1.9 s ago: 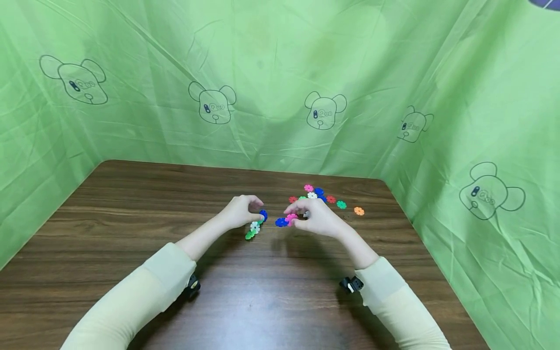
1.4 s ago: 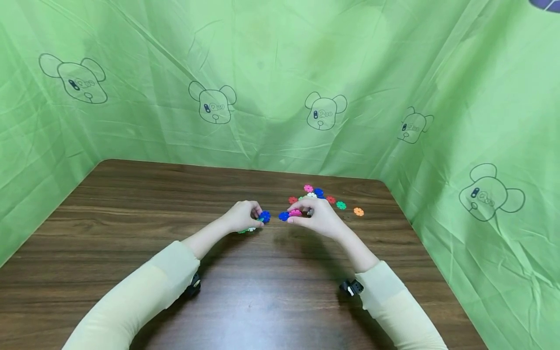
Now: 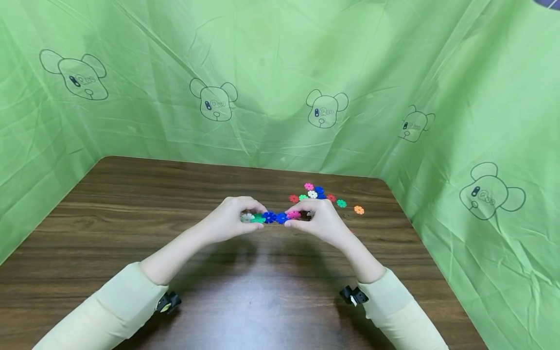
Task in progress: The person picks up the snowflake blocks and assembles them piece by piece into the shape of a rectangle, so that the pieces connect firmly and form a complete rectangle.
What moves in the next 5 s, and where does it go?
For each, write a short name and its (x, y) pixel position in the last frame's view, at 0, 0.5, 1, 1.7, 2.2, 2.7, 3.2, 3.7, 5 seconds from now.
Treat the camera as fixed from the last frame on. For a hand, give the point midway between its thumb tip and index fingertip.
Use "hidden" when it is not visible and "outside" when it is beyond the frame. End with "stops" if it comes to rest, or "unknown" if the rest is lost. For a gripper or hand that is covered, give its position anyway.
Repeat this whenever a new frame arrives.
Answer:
pink, blue and white snowflake block chain: (293, 215) (294, 214) (298, 211) (291, 216) (291, 218) (291, 223) (291, 218) (289, 219) (268, 225)
green, white and blue snowflake block chain: (255, 219) (254, 218) (250, 217) (255, 220) (267, 222) (268, 225) (269, 220) (267, 221) (243, 256)
left hand: (262, 223) (262, 221) (258, 221) (263, 224) (266, 222) (269, 223) (270, 218) (268, 219) (252, 240)
right hand: (284, 220) (284, 220) (288, 218) (281, 222) (282, 224) (279, 228) (278, 223) (276, 225) (279, 206)

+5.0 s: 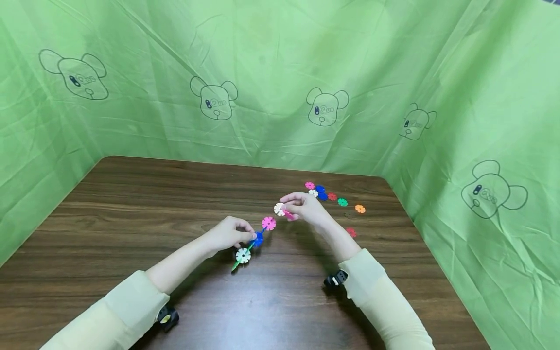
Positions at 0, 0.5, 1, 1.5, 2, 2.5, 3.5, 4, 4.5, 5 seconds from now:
pink, blue and white snowflake block chain: (269, 224) (265, 225) (259, 225) (253, 225) (252, 225) (251, 227) (246, 229) stops
red snowflake block: (351, 232) (351, 232) (351, 232) (351, 232) (351, 232) (351, 232) (351, 232) (351, 232) (349, 232) (342, 224)
left hand: (253, 239) (254, 243) (253, 207) (254, 206) (253, 205) (258, 210) (252, 212) stops
right hand: (280, 205) (270, 204) (264, 204) (264, 202) (265, 209) (264, 208) (314, 203) (336, 221) (350, 233) (343, 226)

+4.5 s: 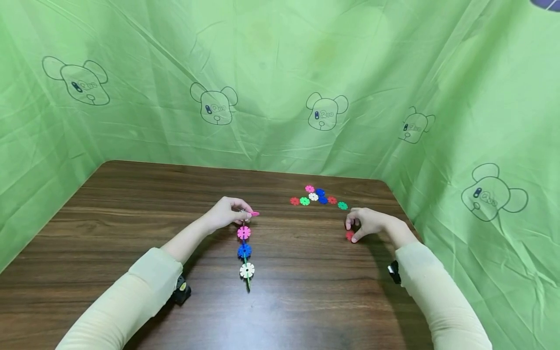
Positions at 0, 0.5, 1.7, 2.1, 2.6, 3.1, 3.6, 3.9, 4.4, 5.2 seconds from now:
pink, blue and white snowflake block chain: (243, 233) (244, 233) (249, 229) (251, 226) (252, 227) (252, 228) (253, 228) (251, 229) (253, 230) (255, 232)
green, white and blue snowflake block chain: (247, 270) (247, 270) (248, 268) (250, 265) (250, 267) (252, 268) (253, 268) (251, 269) (253, 270) (262, 274)
red snowflake block: (350, 236) (343, 228) (286, 199) (275, 204) (272, 207) (270, 208) stops
left hand: (249, 216) (251, 216) (256, 211) (258, 208) (259, 209) (261, 209) (260, 209) (259, 210) (261, 211) (265, 213)
right hand: (351, 237) (343, 230) (284, 196) (275, 202) (272, 204) stops

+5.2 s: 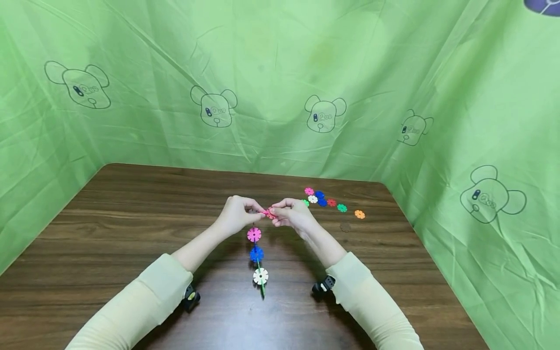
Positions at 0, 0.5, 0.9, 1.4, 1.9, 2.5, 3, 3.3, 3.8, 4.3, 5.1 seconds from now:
right hand: (269, 210) (270, 210) (267, 210) (270, 208) (270, 207) (268, 211) (271, 212) (271, 210) (273, 207) (298, 212) (343, 222)

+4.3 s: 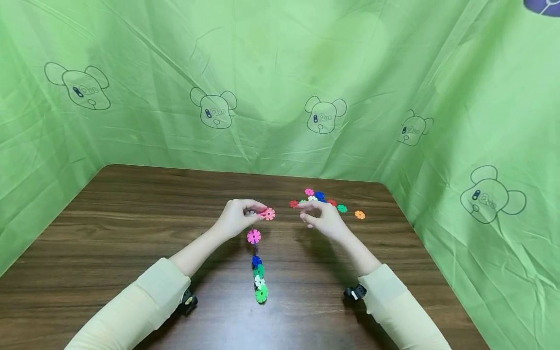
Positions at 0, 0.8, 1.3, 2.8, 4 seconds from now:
dark brown snowflake block: (346, 228) (346, 228) (347, 227) (290, 209) (283, 209)
right hand: (298, 213) (343, 223) (346, 229) (287, 209) (281, 210)

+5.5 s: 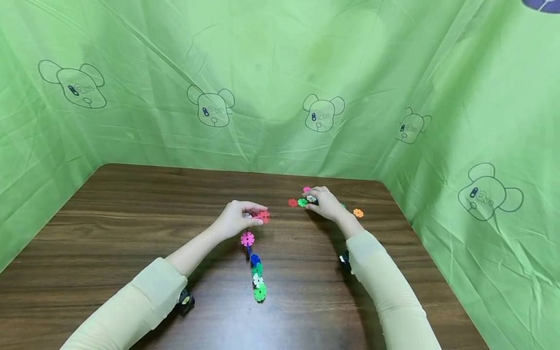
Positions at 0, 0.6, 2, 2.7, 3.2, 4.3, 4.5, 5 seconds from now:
red snowflake block: (264, 216) (263, 217) (259, 212) (261, 212) (260, 212) (257, 210) (257, 209) (248, 206)
dark brown snowflake block: hidden hidden (268, 213) (270, 212) (270, 211) (270, 211) (270, 211) (259, 205)
light green snowflake block: (303, 202) (304, 202) (286, 206) (280, 210) (278, 209) (278, 210) (279, 209) (267, 203)
right hand: (303, 201) (303, 203) (286, 207) (280, 211) (277, 209) (277, 210) (276, 209) (264, 247)

